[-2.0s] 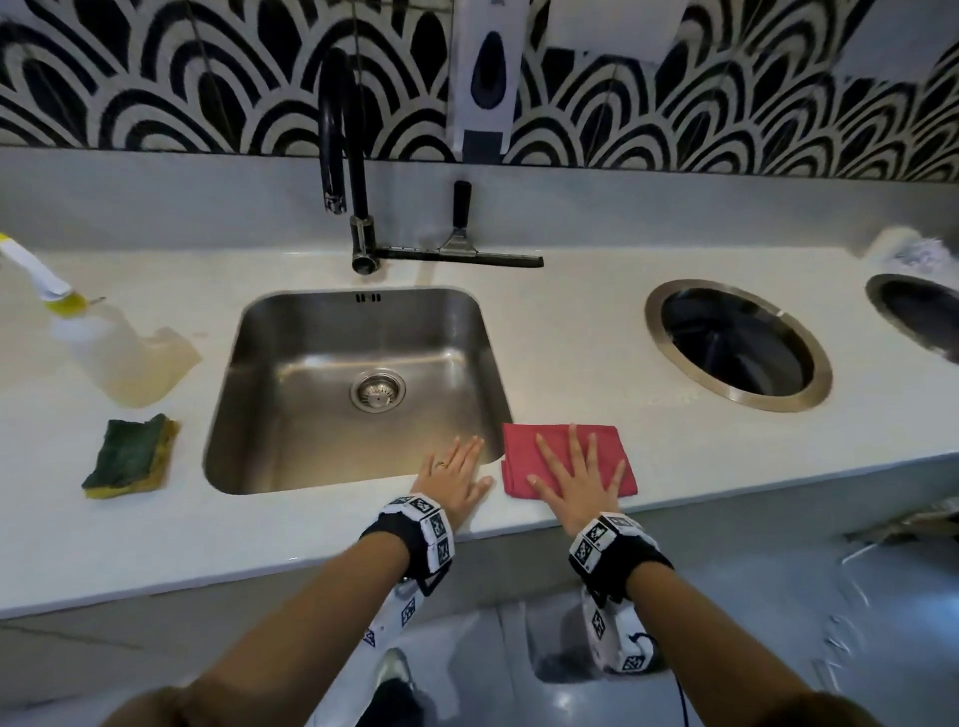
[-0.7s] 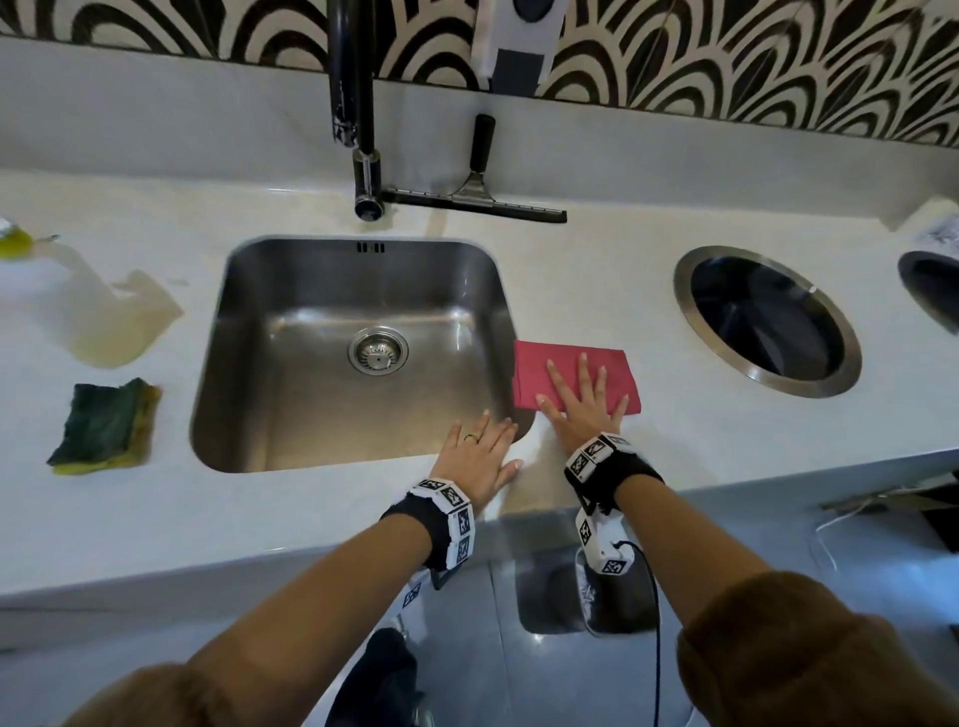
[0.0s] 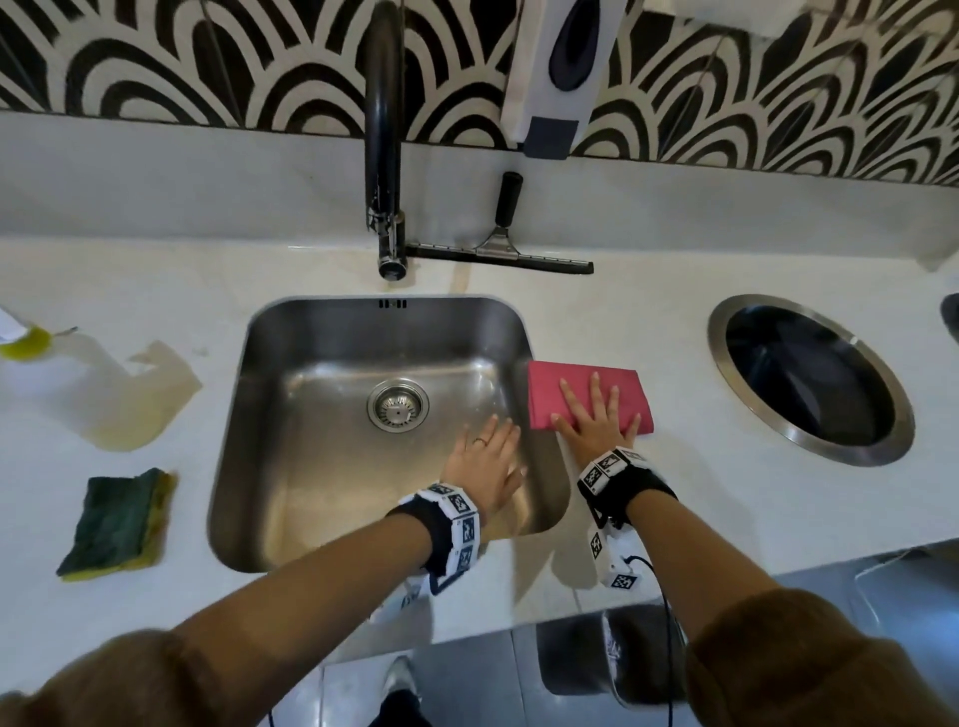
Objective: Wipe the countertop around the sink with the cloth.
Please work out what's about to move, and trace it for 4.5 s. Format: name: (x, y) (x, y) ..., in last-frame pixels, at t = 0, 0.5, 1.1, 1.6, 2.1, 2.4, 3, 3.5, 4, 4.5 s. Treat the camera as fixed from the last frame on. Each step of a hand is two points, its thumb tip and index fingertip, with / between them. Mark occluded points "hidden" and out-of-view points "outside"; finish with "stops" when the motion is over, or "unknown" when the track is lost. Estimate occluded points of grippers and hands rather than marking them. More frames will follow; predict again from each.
pink cloth: (589, 397) (583, 374) (565, 318) (525, 283) (522, 283) (501, 280) (471, 273) (443, 282) (410, 285) (336, 287)
left hand: (523, 467)/(516, 422) (444, 353)/(442, 303) (439, 334)/(430, 284) (434, 335)/(430, 284) (427, 334)/(430, 284) (426, 333)/(430, 283) (312, 297)/(292, 261) (255, 323)/(225, 288) stops
right hand: (553, 415)/(563, 379) (550, 393)/(560, 357) (540, 336)/(549, 304) (500, 294)/(504, 269) (509, 286)/(509, 268) (484, 285)/(486, 263) (457, 272)/(457, 255) (425, 295)/(438, 268) (382, 291)/(395, 284) (317, 294)/(315, 268)

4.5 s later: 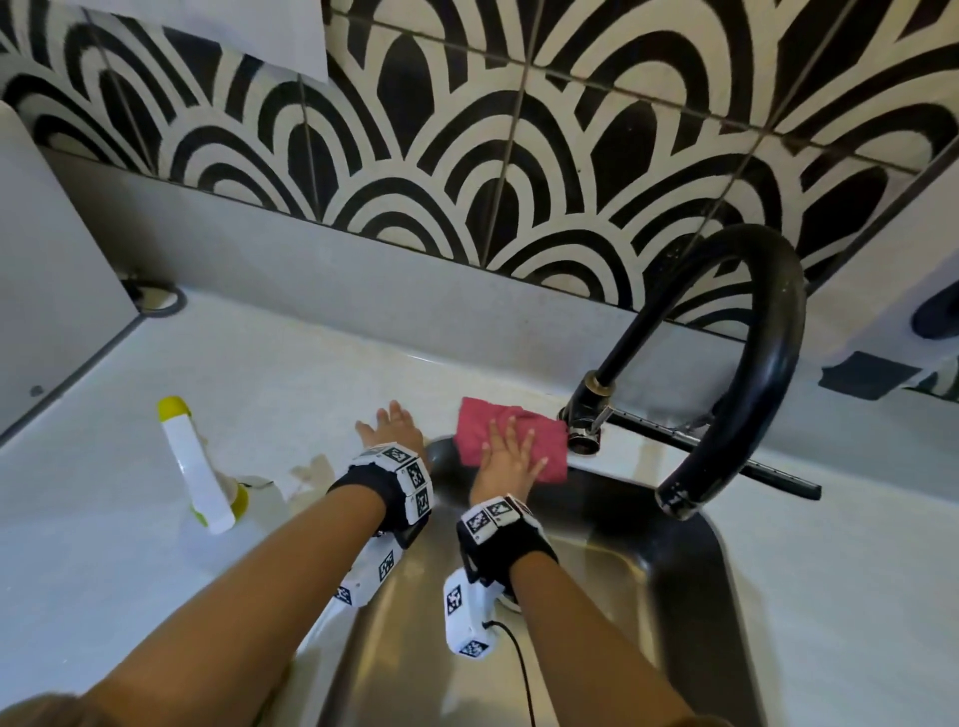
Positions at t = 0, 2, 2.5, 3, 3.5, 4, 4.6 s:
pink cloth: (512, 439) (426, 441) (399, 502) (363, 582) (349, 713) (242, 726) (74, 663)
left hand: (417, 456)/(399, 407) (377, 433)/(364, 408) (380, 494)/(368, 490) (327, 630)/(330, 590) outside/(324, 642) outside outside
right hand: (491, 443)/(495, 410) (395, 467)/(374, 440) unknown

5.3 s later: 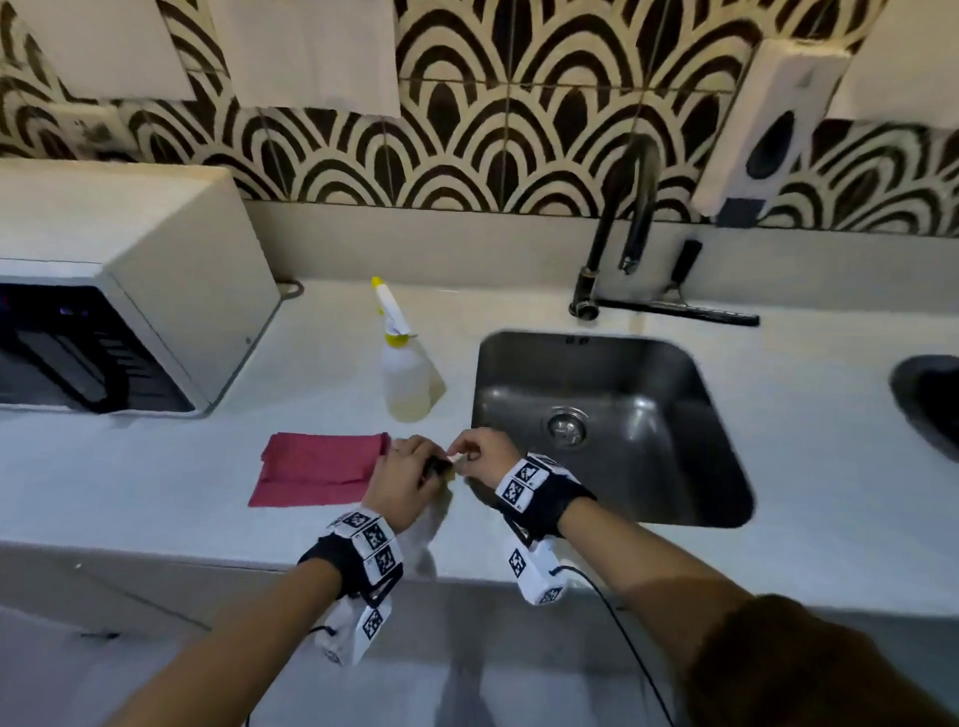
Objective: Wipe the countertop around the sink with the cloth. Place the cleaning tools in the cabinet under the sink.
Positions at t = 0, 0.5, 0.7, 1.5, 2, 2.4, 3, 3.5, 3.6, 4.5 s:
wooden cabinet door: hidden (853, 706) (853, 706) (853, 706) outside outside outside outside outside outside
left hand: (437, 475)/(441, 461) (651, 618)/(648, 598) (682, 677)/(691, 645) (643, 670)/(641, 592) (642, 686)/(650, 625) outside/(660, 708) outside outside outside (390, 569)/(395, 539)
right hand: (458, 472)/(451, 463) (668, 610)/(649, 594) (713, 676)/(696, 648) (680, 669)/(665, 597) (664, 662)/(660, 631) outside outside outside outside (538, 536)/(542, 495)

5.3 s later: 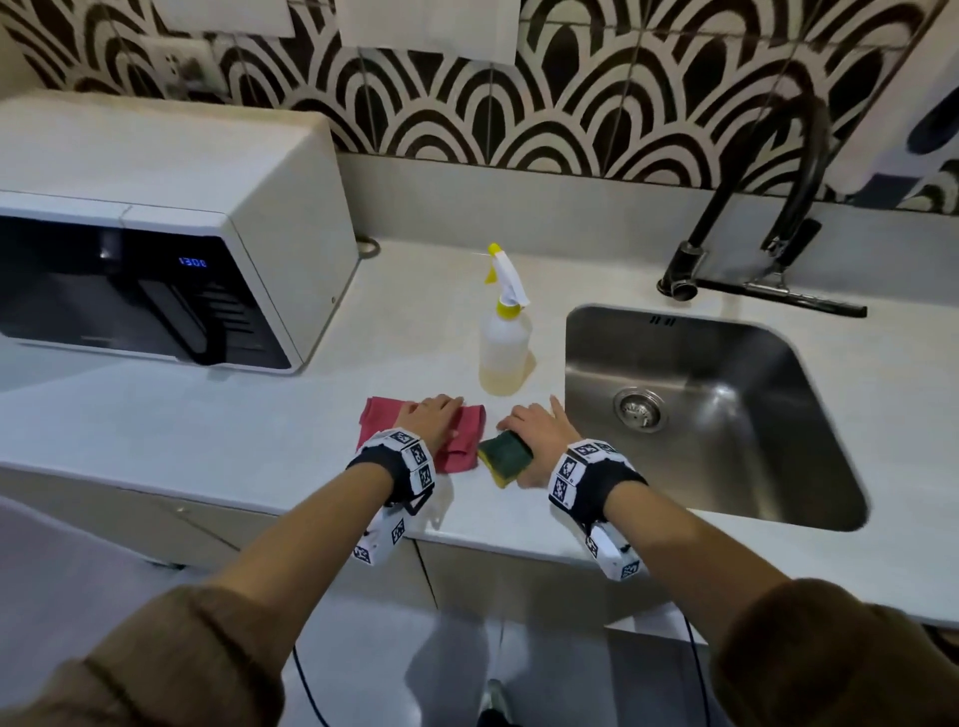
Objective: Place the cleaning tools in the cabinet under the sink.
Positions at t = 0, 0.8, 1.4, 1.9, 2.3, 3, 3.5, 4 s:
pink cloth: (423, 432) (439, 416) (464, 427) (457, 412) (457, 396) (576, 442) (798, 647) outside
green and yellow sponge: (505, 456) (501, 419) (471, 403) (458, 390) (459, 375) (591, 434) (856, 663) outside
spray bottle with yellow nozzle: (505, 333) (505, 333) (505, 333) (505, 333) (504, 315) (651, 403) (941, 677) outside
left hand: (455, 425)/(461, 393) (446, 380)/(429, 391) (476, 383)/(458, 380) (461, 368)/(436, 371) (461, 352)/(436, 355) (603, 415)/(573, 402) (897, 664)/(837, 615) outside/(800, 699)
right hand: (521, 476)/(503, 430) (491, 420)/(497, 408) (469, 397)/(490, 384) (503, 337)/(543, 301) (485, 301)/(498, 294) (668, 366)/(674, 372) outside outside

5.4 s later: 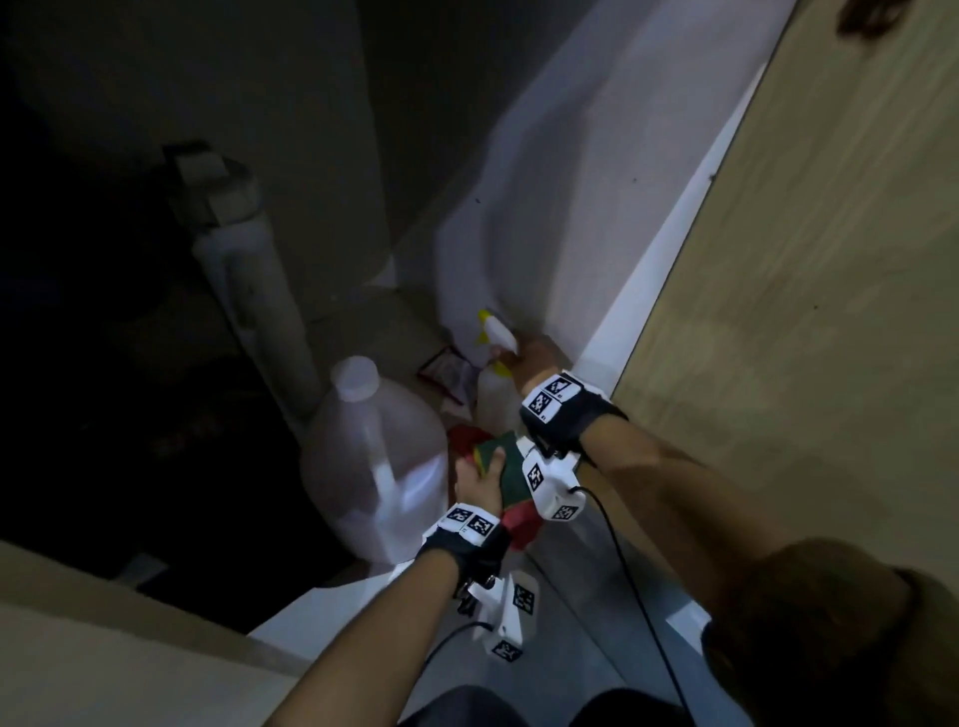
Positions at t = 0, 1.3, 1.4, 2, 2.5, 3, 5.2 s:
pink cloth: (509, 502) (492, 512) (493, 501) (490, 498) (492, 487) (562, 274) hidden
green and yellow sponge: (503, 468) (476, 481) (476, 480) (470, 482) (468, 480) hidden hidden
left hand: (501, 449)/(484, 458) (467, 463)/(470, 476) (465, 469)/(468, 476) (471, 481)/(460, 483) (476, 504)/(477, 495) (707, 336)/(685, 382) unknown
right hand: (495, 351)/(499, 342) (465, 465)/(486, 461) (474, 467)/(493, 456) (490, 489)/(486, 459) (509, 483)/(505, 472) (787, 391)/(771, 395) unknown

